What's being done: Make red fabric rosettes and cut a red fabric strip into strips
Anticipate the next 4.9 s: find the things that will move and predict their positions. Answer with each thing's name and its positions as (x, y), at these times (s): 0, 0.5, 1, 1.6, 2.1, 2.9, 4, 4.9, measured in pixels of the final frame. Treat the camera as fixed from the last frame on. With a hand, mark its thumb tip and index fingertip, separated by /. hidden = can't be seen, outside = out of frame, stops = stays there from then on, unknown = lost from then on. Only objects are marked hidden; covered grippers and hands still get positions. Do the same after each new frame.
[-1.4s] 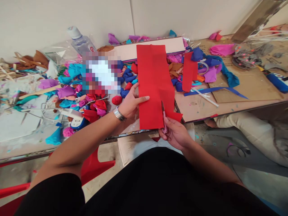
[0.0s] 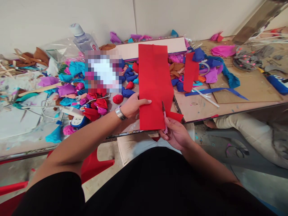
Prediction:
large red fabric sheet: (155, 87) (155, 87) (155, 88) (155, 89) (155, 89) (156, 92) (159, 92) (158, 92)
right hand: (165, 117)/(165, 125) (165, 117)/(165, 124) (165, 117)/(164, 124) (165, 115)/(162, 120) (164, 115)/(161, 120) (164, 113)/(161, 116) unknown

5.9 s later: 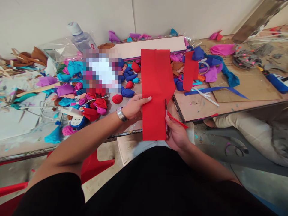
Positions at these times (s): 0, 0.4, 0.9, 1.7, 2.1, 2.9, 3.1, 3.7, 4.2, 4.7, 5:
large red fabric sheet: (157, 93) (157, 94) (158, 96) (157, 96) (157, 97) hidden hidden (158, 99) stops
right hand: (165, 115)/(163, 119) (165, 117)/(163, 120) (166, 116)/(161, 117) (164, 116)/(158, 113) (162, 117)/(157, 117) (169, 111)/(160, 116) (170, 110)/(159, 114) (167, 113)/(156, 115) (166, 111)/(156, 114) (167, 113)/(156, 113) (168, 114)/(158, 114)

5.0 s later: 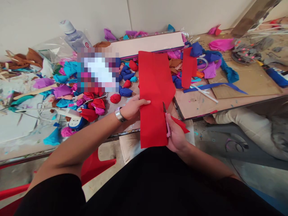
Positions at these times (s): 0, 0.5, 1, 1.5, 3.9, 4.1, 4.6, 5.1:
pink-handled scissors: (166, 118) (166, 117) (166, 117) (165, 116) hidden (169, 111) (169, 116) (167, 117)

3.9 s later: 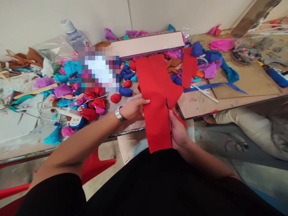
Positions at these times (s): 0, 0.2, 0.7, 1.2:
pink-handled scissors: hidden (170, 110) (170, 116) (167, 117)

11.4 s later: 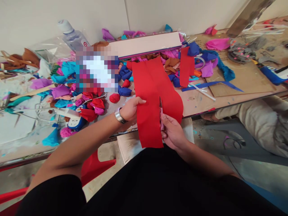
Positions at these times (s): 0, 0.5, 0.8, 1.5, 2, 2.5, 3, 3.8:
pink-handled scissors: (161, 112) (161, 112) (161, 112) (158, 118) (160, 113) (160, 112) (158, 116) (159, 114)
left hand: (146, 102)/(149, 101) (146, 102)/(150, 101) (146, 102)/(149, 101) (142, 93)/(145, 88) (143, 97)/(146, 86) (143, 97)/(145, 88) (141, 88)/(145, 88) (143, 90)/(144, 87)

